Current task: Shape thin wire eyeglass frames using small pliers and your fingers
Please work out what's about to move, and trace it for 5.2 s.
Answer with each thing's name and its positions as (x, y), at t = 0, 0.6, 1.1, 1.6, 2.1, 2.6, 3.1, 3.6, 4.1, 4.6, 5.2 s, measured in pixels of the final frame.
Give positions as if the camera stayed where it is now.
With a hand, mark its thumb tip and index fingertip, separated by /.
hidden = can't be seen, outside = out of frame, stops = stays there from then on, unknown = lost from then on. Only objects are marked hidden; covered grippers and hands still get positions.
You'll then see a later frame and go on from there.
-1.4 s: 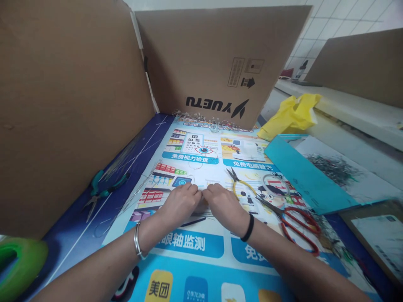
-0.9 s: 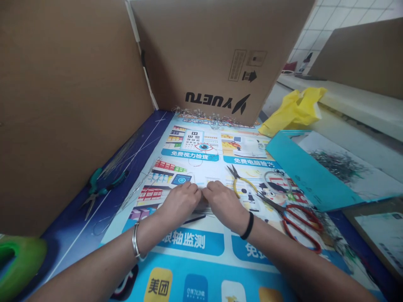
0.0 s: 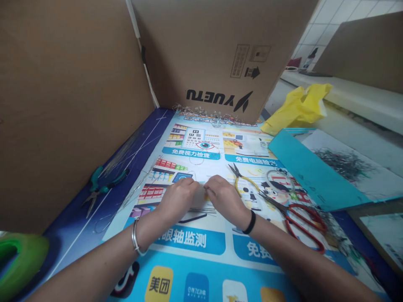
left hand: (191, 191)/(195, 192) (195, 185)/(199, 186) (198, 186)/(198, 187) (200, 185)/(199, 187) (200, 185)/(199, 186) (201, 185)/(199, 187) (201, 185)/(198, 186) (201, 186)/(198, 185) (202, 186)/(199, 183) (201, 188)/(200, 185) (198, 183)/(198, 182)

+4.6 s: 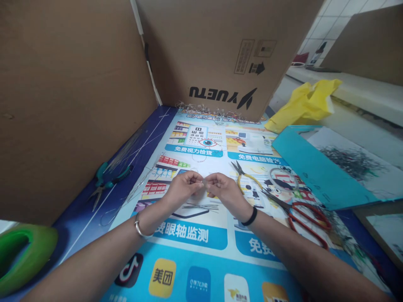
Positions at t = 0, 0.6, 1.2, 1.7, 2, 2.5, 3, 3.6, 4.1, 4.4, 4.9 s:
thin wire eyeglass frame: (205, 181) (204, 179) (202, 186) (202, 188) (203, 189) (204, 196) (205, 199) (205, 195) (206, 192) stops
left hand: (204, 185)/(203, 181) (200, 179)/(200, 178) (194, 201)/(193, 204) (195, 202)/(200, 205) (193, 202)/(198, 205) (197, 202)/(195, 206) (200, 206)/(193, 211) (194, 198)/(193, 206) (200, 198)/(198, 206) (200, 198)/(198, 205) (197, 196)/(197, 202)
right hand: (205, 185)/(206, 182) (210, 185)/(208, 185) (209, 186)/(208, 186) (207, 186)/(206, 189) (208, 190)/(207, 192) (217, 210)/(213, 213) (215, 210)/(213, 216) (215, 203)/(214, 207) (217, 200)/(215, 206) (215, 201)/(214, 205) (214, 199)/(213, 202)

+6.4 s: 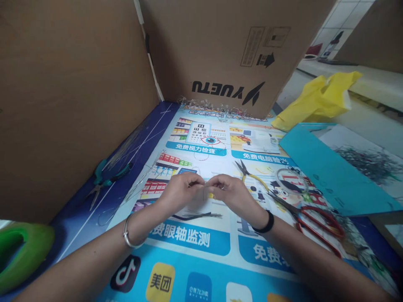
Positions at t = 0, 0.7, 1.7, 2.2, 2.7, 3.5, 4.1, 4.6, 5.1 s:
thin wire eyeglass frame: (206, 185) (207, 183) (207, 183) (206, 183) (206, 182) (196, 181) (201, 188) stops
left hand: (201, 186)/(204, 188) (206, 184)/(203, 187) (206, 184)/(203, 186) (207, 184)/(203, 186) (205, 184)/(202, 181) (192, 181)/(193, 178) (198, 190)/(197, 188) stops
right hand: (210, 189)/(207, 188) (208, 184)/(209, 185) (209, 184)/(211, 185) (209, 184)/(210, 185) (207, 186)/(209, 185) (213, 191)/(213, 190) (225, 202)/(224, 202) (316, 196)/(306, 192) (309, 200)/(300, 201)

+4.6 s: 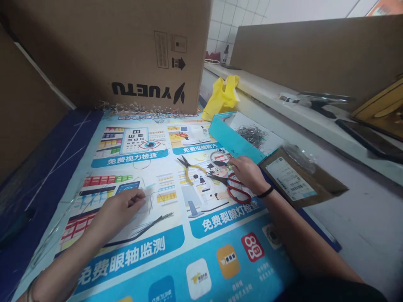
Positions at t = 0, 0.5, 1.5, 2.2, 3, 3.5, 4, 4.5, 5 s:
thin wire eyeglass frame: (149, 196) (149, 196) (144, 195) (143, 191) (157, 198) (155, 201) (154, 210) stops
left hand: (145, 200)/(144, 199) (146, 199)/(144, 200) (138, 198)/(138, 200) (135, 194)/(137, 195) (152, 202)/(153, 205) (150, 207)/(150, 209) (148, 221)/(145, 229) (144, 226)/(145, 232) (143, 224)/(148, 229)
right hand: (234, 165)/(229, 164) (231, 169)/(228, 172) (164, 203)/(168, 201) (163, 221)/(163, 222) (166, 229)/(163, 234) (162, 227)/(162, 231) (164, 219)/(162, 223) (165, 220)/(163, 221) (160, 219)/(160, 223)

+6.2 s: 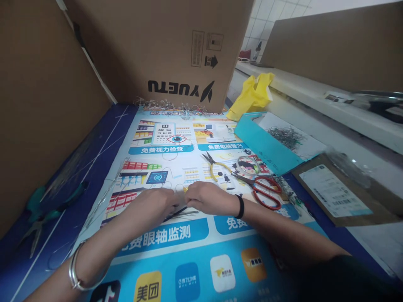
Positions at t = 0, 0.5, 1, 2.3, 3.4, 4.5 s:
thin wire eyeglass frame: (183, 195) (182, 189) (176, 184) (178, 178) (181, 174) (181, 175)
right hand: (189, 201)/(191, 207) (190, 196)/(189, 198) (181, 192)/(181, 192) (182, 182)/(182, 183) (185, 176)/(184, 174) (184, 174)/(185, 175)

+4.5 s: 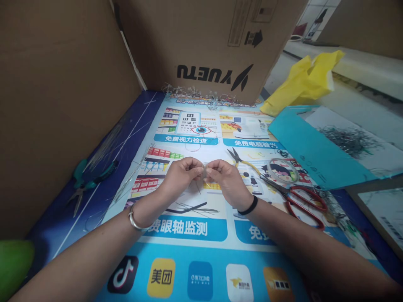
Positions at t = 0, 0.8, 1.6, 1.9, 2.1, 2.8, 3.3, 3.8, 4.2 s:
thin wire eyeglass frame: (205, 169) (205, 170) (201, 174) (201, 177) (201, 177) (201, 177) (202, 174) (199, 174) (197, 174)
left hand: (204, 169)/(202, 170) (203, 169)/(201, 168) (179, 150)/(180, 151) (165, 166)/(172, 169) (165, 173)/(172, 177) (175, 173)/(183, 179) (200, 204)/(205, 213) unknown
right hand: (207, 169)/(208, 169) (207, 169)/(209, 168) (209, 170)/(209, 168) (209, 169)/(210, 169) (209, 169)/(210, 169) (208, 168)/(210, 168) (234, 162)/(236, 164) (249, 165)/(247, 162) (233, 169)/(241, 161)

